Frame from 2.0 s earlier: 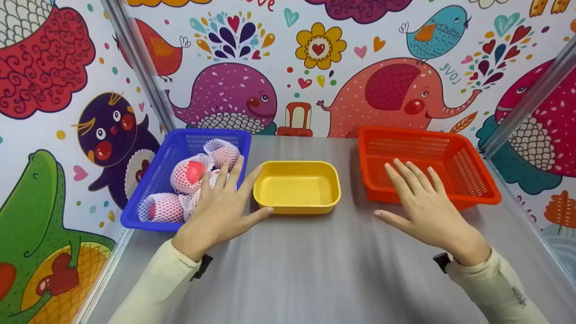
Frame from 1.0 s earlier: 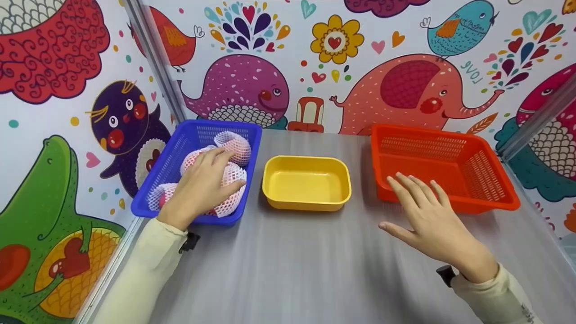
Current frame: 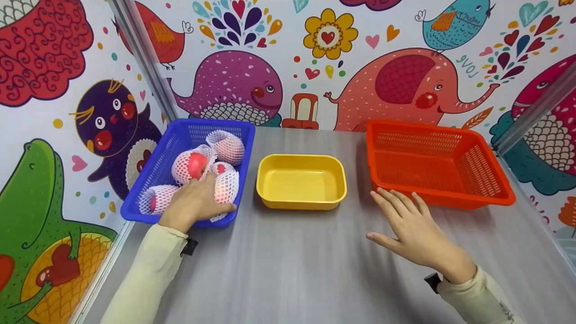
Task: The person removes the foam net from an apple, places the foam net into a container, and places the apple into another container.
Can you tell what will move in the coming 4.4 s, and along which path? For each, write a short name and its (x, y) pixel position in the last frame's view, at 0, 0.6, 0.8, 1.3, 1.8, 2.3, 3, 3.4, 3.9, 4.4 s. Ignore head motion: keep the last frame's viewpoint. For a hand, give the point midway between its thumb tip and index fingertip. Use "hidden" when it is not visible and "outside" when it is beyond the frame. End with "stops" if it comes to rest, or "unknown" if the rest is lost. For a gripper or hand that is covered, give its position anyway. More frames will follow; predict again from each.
red-yellow apple: (224, 187) (241, 182) (265, 194) (300, 224) (306, 244) (299, 249) (301, 236) (309, 233) (317, 237) (324, 241)
white foam net: (226, 186) (245, 180) (268, 193) (304, 224) (310, 244) (303, 249) (306, 237) (314, 233) (321, 238) (328, 244)
left hand: (224, 192) (241, 186) (263, 200) (298, 228) (303, 246) (298, 251) (297, 239) (306, 235) (314, 238) (320, 243)
right hand: (368, 218) (370, 219) (373, 218) (374, 222) (371, 227) (368, 227) (363, 227) (348, 237) (335, 243) (326, 248)

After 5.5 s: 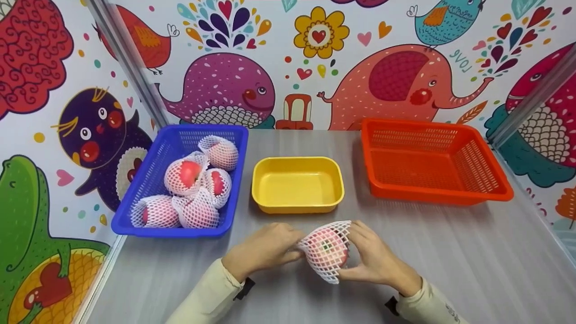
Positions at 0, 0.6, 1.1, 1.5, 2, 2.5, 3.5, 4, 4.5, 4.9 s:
red-yellow apple: (327, 251) (335, 254) (344, 255) (344, 256) (350, 257) (353, 258) (353, 260) (352, 262) (363, 249) (387, 182)
white foam net: (325, 250) (321, 250) (303, 217) (312, 179) (314, 166) (310, 177) (304, 185) stops
left hand: (302, 256) (291, 253) (279, 222) (285, 186) (293, 174) (291, 180) (298, 232) (298, 249) (297, 253) (293, 254)
right hand: (333, 258) (337, 261) (347, 261) (346, 262) (350, 264) (352, 263) (352, 265) (351, 266) (362, 251) (387, 187)

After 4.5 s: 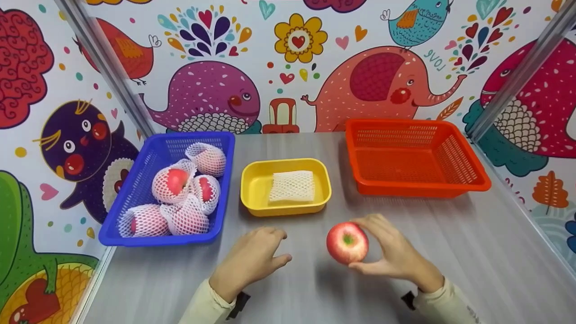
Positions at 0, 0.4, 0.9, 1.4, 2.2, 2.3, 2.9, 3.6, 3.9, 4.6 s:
red-yellow apple: (347, 243) (369, 177) (371, 138) (366, 144) stops
left hand: (287, 252) (283, 254) (278, 256) (272, 255) (281, 252) (282, 252) (284, 254) (266, 236) (224, 200) (165, 188)
right hand: (349, 246) (371, 183) (371, 146) (367, 153) (366, 155) (365, 164) (362, 221) (355, 237) (354, 240) (353, 251)

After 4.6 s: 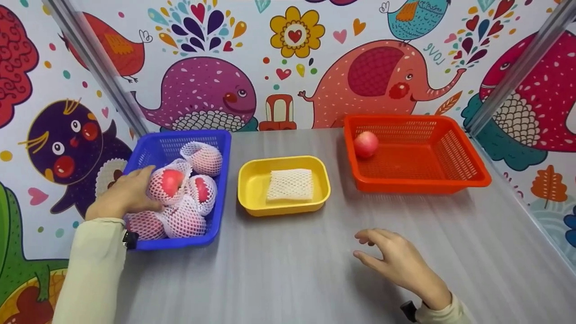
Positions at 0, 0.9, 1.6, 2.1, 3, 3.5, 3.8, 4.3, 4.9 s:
red apple: (166, 184) (168, 170) (251, 208) (284, 240) (289, 248) (296, 246) (309, 252) (320, 253) (331, 256)
white foam net: (167, 184) (172, 170) (254, 208) (288, 240) (291, 249) (298, 247) (311, 253) (319, 254) (327, 259)
left hand: (161, 190) (170, 177) (253, 212) (284, 245) (285, 253) (293, 251) (304, 258) (314, 257) (322, 258)
right hand: (354, 251) (356, 256) (358, 257) (358, 260) (359, 261) (359, 254) (344, 252) (328, 254) (331, 260)

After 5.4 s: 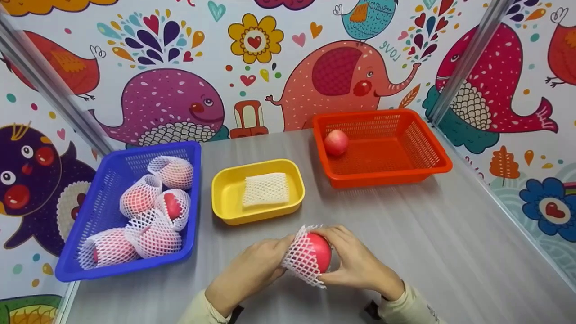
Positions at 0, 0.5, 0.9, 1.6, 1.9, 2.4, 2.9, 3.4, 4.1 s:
red apple: (313, 254) (323, 244) (334, 227) (355, 156) (345, 152) (342, 162) (343, 165) (348, 165) (348, 165)
white foam net: (303, 257) (300, 256) (298, 263) (293, 263) (292, 264) (287, 263) (286, 259) (287, 252) (276, 237)
left hand: (293, 254) (278, 269) (272, 271) (265, 274) (264, 275) (258, 275) (258, 271) (260, 265) (248, 253)
right hand: (313, 257) (321, 250) (335, 233) (354, 161) (346, 160) (342, 170) (344, 167) (342, 208) (344, 238)

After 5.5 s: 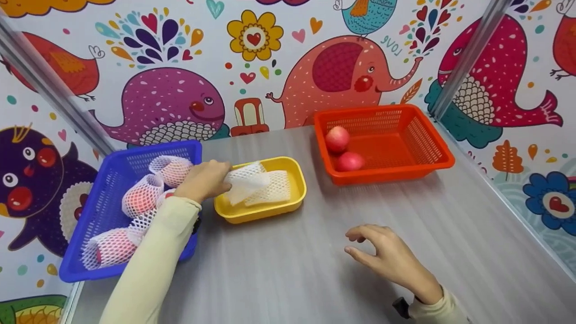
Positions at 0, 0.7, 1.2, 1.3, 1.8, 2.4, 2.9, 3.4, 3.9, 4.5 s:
apple in white foam net: (172, 170) (172, 170) (172, 170) (172, 170) (172, 170) (172, 170) (172, 170) (182, 171) (181, 167) (189, 167)
left hand: (230, 185) (219, 210) (225, 245) (225, 250) (222, 257) (191, 198) (187, 166) (183, 171) (178, 165) (188, 169)
right hand: (345, 249) (346, 251) (344, 252) (344, 253) (340, 255) (335, 259) (334, 262) (338, 264) (339, 259) (336, 264)

